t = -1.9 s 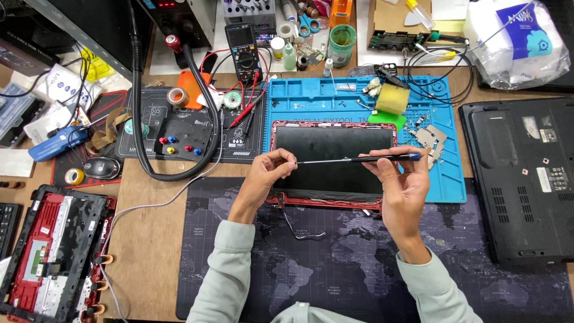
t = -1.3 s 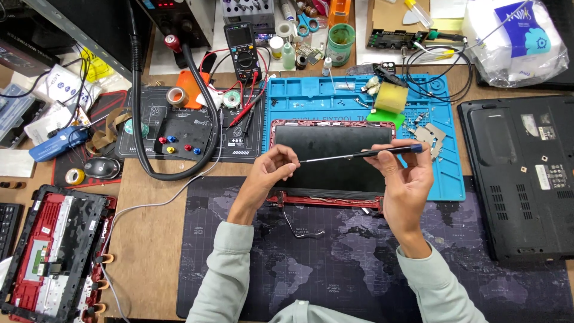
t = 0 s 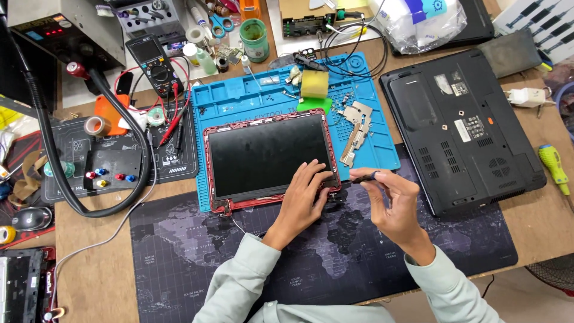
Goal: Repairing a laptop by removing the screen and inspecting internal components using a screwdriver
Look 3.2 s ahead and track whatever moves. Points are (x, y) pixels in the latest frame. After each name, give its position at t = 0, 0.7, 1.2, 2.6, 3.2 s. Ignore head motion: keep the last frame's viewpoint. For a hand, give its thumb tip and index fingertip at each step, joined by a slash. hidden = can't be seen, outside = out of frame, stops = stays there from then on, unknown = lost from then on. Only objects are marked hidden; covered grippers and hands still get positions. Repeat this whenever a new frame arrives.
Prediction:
black precision screwdriver with blue cap: (361, 179) (359, 183) (358, 177) (355, 180) (346, 175)
right hand: (366, 182)/(379, 171) (347, 185)/(376, 181) (362, 176)/(375, 175) (351, 184)/(371, 179) (347, 176)/(360, 160)

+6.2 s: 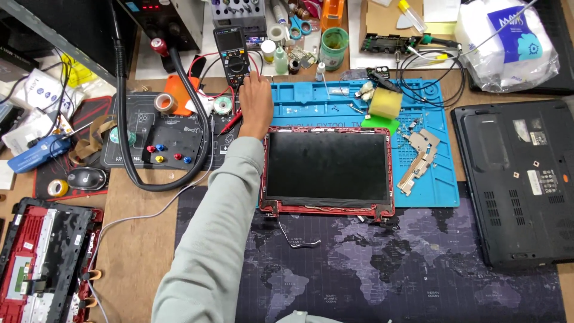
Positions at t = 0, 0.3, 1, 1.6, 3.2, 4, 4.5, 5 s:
black precision screwdriver with blue cap: hidden hidden (357, 248) (391, 247) (371, 233) (363, 208) (382, 182) (382, 167)
left hand: (261, 92)/(263, 84) (258, 99)/(263, 87) (316, 191)/(317, 195) (324, 210)/(326, 214) unknown

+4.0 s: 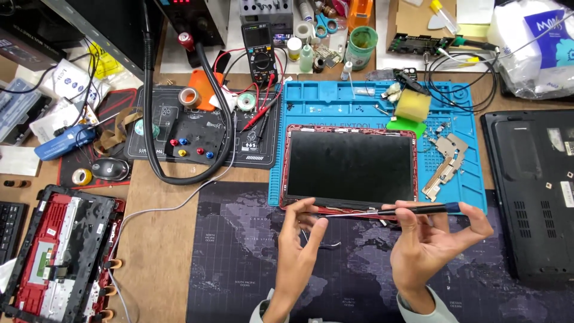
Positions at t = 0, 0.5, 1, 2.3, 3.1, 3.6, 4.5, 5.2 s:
black precision screwdriver with blue cap: (393, 212) (413, 186) (413, 170) (397, 172) (339, 186) (337, 191) (297, 204) (296, 209)
left hand: (322, 220)/(316, 202) (309, 158)/(310, 172) (285, 96)/(290, 93) (296, 152)/(298, 153) (276, 185)/(276, 186) (274, 189)/(275, 190) (305, 229)/(294, 194) (305, 225)/(299, 198)
right hand: (404, 204)/(457, 210) (432, 178)/(484, 187) (428, 163)/(475, 170) (414, 172)/(457, 175) (358, 190)/(393, 192) (352, 192)/(391, 196) (297, 203)/(308, 193) (291, 215)/(302, 208)

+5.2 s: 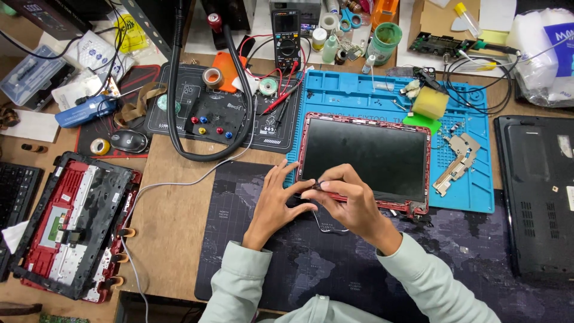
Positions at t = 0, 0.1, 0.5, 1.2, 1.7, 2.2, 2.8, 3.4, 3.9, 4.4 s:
black precision screwdriver with blue cap: (317, 186) (316, 181) (324, 183) (311, 180) (317, 181) (333, 155) (363, 113) (376, 111) (410, 129) (413, 147)
left hand: (317, 208)/(313, 182) (317, 207)/(312, 184) (316, 205)/(311, 188) (316, 206)/(311, 189) (317, 205)/(310, 189) (305, 155)/(307, 148) (312, 83)/(314, 76) (312, 78)/(313, 74) (332, 115)/(332, 114) (341, 139)/(343, 138)
right hand: (311, 192)/(324, 184) (311, 186)/(319, 177) (313, 189)/(330, 181) (310, 185)/(310, 179) (315, 185)/(320, 179) (329, 163)/(341, 137) (361, 116)/(370, 100) (376, 111)/(387, 97) (420, 129)/(433, 122) (431, 150)/(445, 146)

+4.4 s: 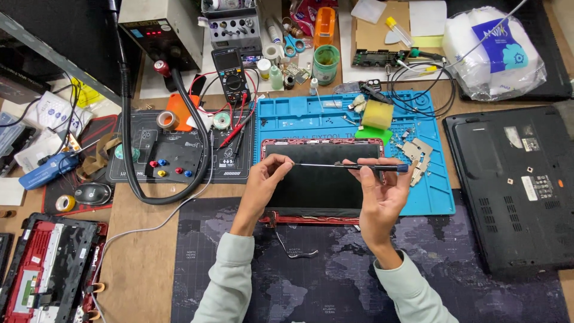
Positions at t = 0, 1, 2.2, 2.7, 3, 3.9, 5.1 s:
black precision screwdriver with blue cap: (352, 166) (383, 153) (411, 123) (414, 123) (414, 121) (414, 122) (407, 125)
left hand: (291, 164)/(293, 163) (313, 163)/(305, 140) (372, 169)/(379, 152) stops
right hand: (367, 167)/(380, 161) (398, 153)/(446, 137) (415, 122)/(429, 103) (406, 122)/(432, 107) (414, 116)/(429, 105) (412, 118)/(431, 110) (409, 119)/(419, 106)

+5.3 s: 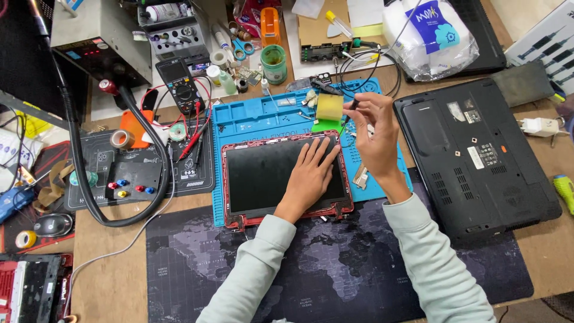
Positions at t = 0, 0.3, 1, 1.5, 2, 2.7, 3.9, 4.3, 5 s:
black precision screwdriver with blue cap: (348, 115) (378, 116) (342, 152) (339, 150) (332, 148) (224, 121) (135, 34) (141, 43) hidden
laptop screen in red lid: (286, 178) (286, 178) (288, 178) (282, 179) (278, 179) (278, 179) (270, 181) stops
left hand: (332, 166)/(340, 147) (304, 171)/(305, 157) (234, 172)/(230, 163) (224, 175)/(223, 164) (216, 177)/(220, 168) (199, 143)/(201, 137) (195, 145)/(196, 139) (194, 145)/(196, 140) (200, 145)/(202, 143)
right hand: (351, 108)/(358, 94) (375, 116)/(381, 97) (344, 158)/(342, 146) (342, 156)/(339, 144) (336, 155)/(334, 144) (223, 119)/(220, 100) (135, 37)/(127, 30) (132, 50)/(142, 39) (196, 116)/(187, 108)

